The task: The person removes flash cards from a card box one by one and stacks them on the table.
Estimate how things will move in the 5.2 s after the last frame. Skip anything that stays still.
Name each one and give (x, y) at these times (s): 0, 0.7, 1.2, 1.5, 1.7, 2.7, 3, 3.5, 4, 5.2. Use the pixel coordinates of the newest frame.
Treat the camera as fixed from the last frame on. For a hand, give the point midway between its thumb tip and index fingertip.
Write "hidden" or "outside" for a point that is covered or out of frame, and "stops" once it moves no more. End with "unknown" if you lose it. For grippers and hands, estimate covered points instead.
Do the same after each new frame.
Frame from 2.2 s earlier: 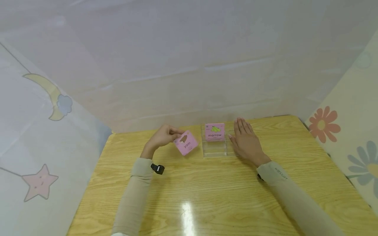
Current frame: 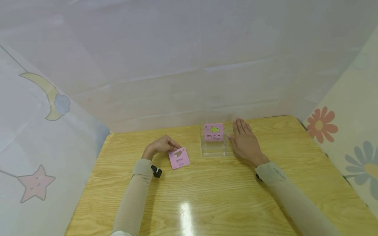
left hand: (182, 150) (182, 149) (182, 148) (181, 147) (182, 146) (189, 140) (190, 138) (194, 134) (198, 132) (209, 127)

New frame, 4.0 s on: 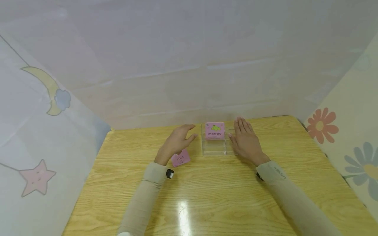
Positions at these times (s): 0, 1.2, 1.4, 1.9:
left hand: (199, 131) (211, 126) (214, 127) (221, 126)

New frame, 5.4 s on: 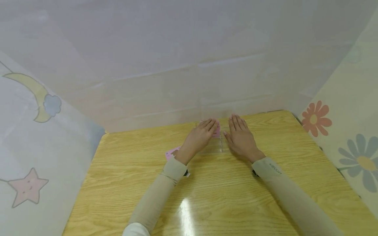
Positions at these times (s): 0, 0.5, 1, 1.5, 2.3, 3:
pink marrow flash card: (216, 132) (216, 133) (213, 131) (208, 129) (195, 129) (184, 136)
left hand: (218, 128) (217, 131) (215, 132) (210, 127) (197, 124) (184, 129)

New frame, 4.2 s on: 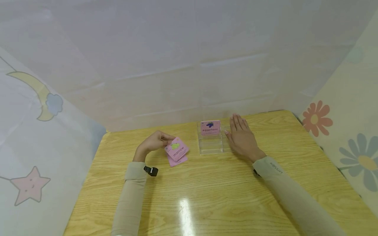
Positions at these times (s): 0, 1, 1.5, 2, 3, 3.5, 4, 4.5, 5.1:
pink marrow flash card: (177, 149) (177, 154) (177, 155) (176, 155) (177, 159) stops
left hand: (177, 142) (178, 147) (180, 146) (179, 146) (183, 140) (187, 136) (193, 132) (197, 128) (204, 122)

